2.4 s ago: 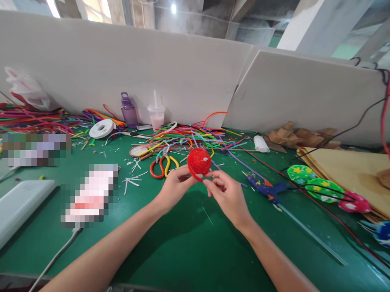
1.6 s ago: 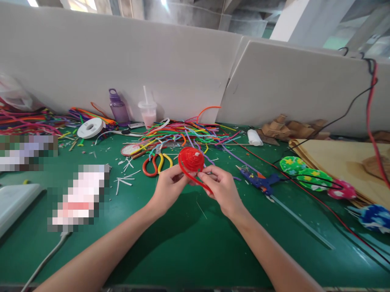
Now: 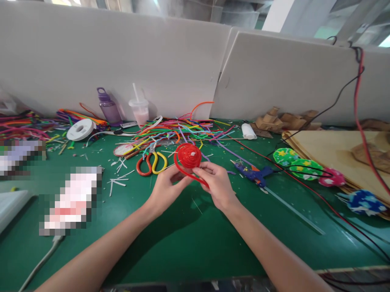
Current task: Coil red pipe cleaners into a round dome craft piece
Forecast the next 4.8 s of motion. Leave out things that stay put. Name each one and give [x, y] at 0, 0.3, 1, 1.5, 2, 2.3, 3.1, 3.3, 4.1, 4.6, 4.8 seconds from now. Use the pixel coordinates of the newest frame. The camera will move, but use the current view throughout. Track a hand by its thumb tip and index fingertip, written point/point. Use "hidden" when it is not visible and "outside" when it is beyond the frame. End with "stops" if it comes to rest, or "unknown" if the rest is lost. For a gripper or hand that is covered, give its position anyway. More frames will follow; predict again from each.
red coiled pipe cleaner dome: [188, 157] [187, 158] [187, 160] [172, 152] [173, 155] [182, 160] [186, 163] stops
left hand: [192, 177]/[194, 171] [190, 173]/[192, 168] [192, 173]/[192, 172] [181, 162]/[181, 167] [184, 165]/[183, 165] [192, 169]/[193, 168] [194, 173]/[194, 174] [195, 176]/[194, 174] [195, 177]/[193, 170] [193, 172]/[194, 172] [192, 172]/[194, 172]
right hand: [191, 168]/[194, 171] [190, 169]/[195, 175] [190, 170]/[198, 176] [184, 181]/[192, 187] [199, 169]/[200, 175] [206, 164]/[206, 171] [200, 172]/[194, 169] [202, 173]/[194, 173] stops

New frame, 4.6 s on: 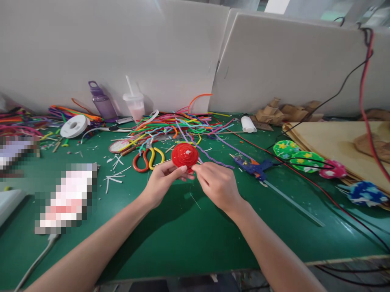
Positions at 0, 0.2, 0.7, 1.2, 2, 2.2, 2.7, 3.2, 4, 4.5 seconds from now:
red coiled pipe cleaner dome: [185, 156] [184, 155] [186, 158] [188, 158] [187, 160] [187, 157] [185, 156] [184, 153] [189, 158] [193, 164]
left hand: [189, 167]/[191, 168] [188, 167]/[190, 168] [189, 166]/[191, 170] [192, 171]/[192, 170] [194, 173]/[190, 175] [195, 174]/[190, 176] [192, 171]/[191, 174] [188, 168]/[188, 173] [192, 175]/[192, 173] [191, 178]/[194, 176]
right hand: [200, 170]/[190, 171] [198, 170]/[189, 171] [196, 170]/[191, 172] [197, 172]/[195, 177] [197, 170]/[193, 177] [197, 170]/[193, 176] [197, 169]/[191, 171] [199, 167]/[197, 167] [194, 170]/[195, 174] [201, 166]/[195, 151]

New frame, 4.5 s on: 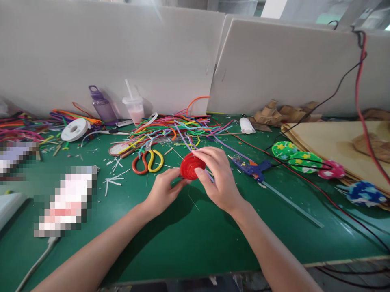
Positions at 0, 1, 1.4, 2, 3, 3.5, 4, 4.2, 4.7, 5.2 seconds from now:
red coiled pipe cleaner dome: [191, 166] [179, 153] [180, 152] [184, 155] stops
left hand: [189, 180]/[193, 178] [184, 169]/[184, 166] [184, 168]/[183, 167] [187, 171]/[186, 171] [191, 175]/[188, 170] [191, 174]/[190, 170] [189, 170]/[190, 168] [188, 171]/[188, 167] [189, 171]/[185, 170] [189, 172]/[185, 168]
right hand: [199, 169]/[193, 153] [196, 166]/[195, 167] [201, 164]/[198, 167] [198, 167]/[192, 169] [192, 171]/[190, 175] [193, 174]/[193, 176] [194, 172]/[192, 175] [194, 172]/[192, 177] [193, 173]/[192, 182] [193, 173]/[193, 182]

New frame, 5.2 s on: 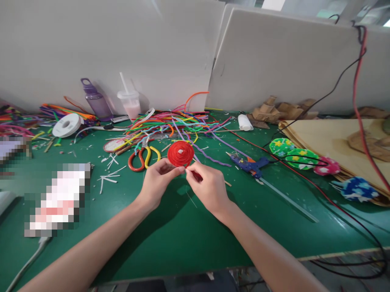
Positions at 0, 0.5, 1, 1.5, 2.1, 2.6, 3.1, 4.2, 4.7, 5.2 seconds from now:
left hand: [186, 168]/[182, 165] [184, 168]/[179, 161] [185, 166]/[180, 158] [177, 165]/[177, 164] [176, 159]/[173, 165] [182, 165]/[182, 165] [178, 162]/[176, 166] [182, 166]/[181, 170] [183, 167]/[181, 169] [185, 167]/[184, 174]
right hand: [190, 170]/[190, 179] [187, 170]/[188, 179] [186, 166]/[185, 172] [190, 165]/[190, 172] stops

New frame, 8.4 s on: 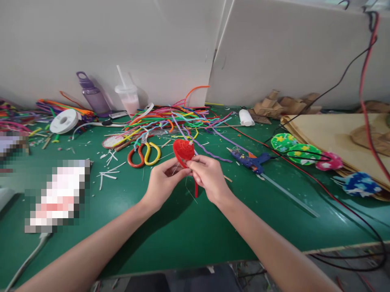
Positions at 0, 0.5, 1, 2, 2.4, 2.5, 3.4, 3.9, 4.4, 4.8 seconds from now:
red coiled pipe cleaner dome: [183, 151] [183, 149] [184, 149] [177, 150] [180, 149] [181, 149] [187, 153] [170, 141] [180, 147] [177, 145]
left hand: [192, 171]/[192, 164] [191, 170]/[189, 160] [191, 173]/[188, 161] [190, 170]/[185, 164] [189, 169]/[186, 159] [189, 169]/[187, 159] [192, 176]/[189, 167] [180, 161]/[176, 156] [185, 168]/[182, 157] [184, 165]/[182, 159]
right hand: [187, 162]/[190, 167] [190, 159]/[203, 173] [189, 162]/[193, 170] [188, 162]/[190, 167] [189, 161]/[192, 168] [188, 162]/[192, 167] [190, 169]/[191, 176] [181, 170]/[188, 180] [199, 153]/[197, 164] [195, 157]/[193, 164]

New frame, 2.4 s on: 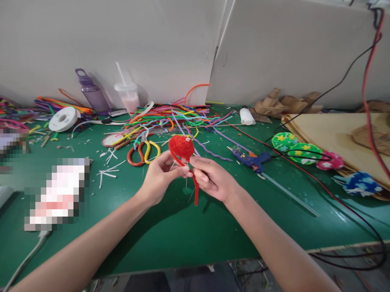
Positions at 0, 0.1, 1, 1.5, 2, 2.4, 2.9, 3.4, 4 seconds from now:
red coiled pipe cleaner dome: [181, 148] [182, 148] [188, 152] [170, 140] [180, 145] [177, 144] [173, 146] [170, 144] [174, 146]
left hand: [190, 168]/[187, 157] [190, 168]/[187, 157] [192, 175]/[189, 166] [181, 160]/[176, 154] [186, 167]/[183, 156] [184, 163]/[182, 158] [183, 160]/[184, 163] [175, 154]/[177, 160] [175, 154]/[170, 164]
right hand: [189, 160]/[193, 166] [189, 160]/[193, 166] [191, 168]/[192, 175] [181, 168]/[189, 179] [200, 151]/[197, 163] [196, 156]/[193, 162] [194, 160]/[192, 167] [194, 159]/[195, 168] [199, 153]/[198, 159]

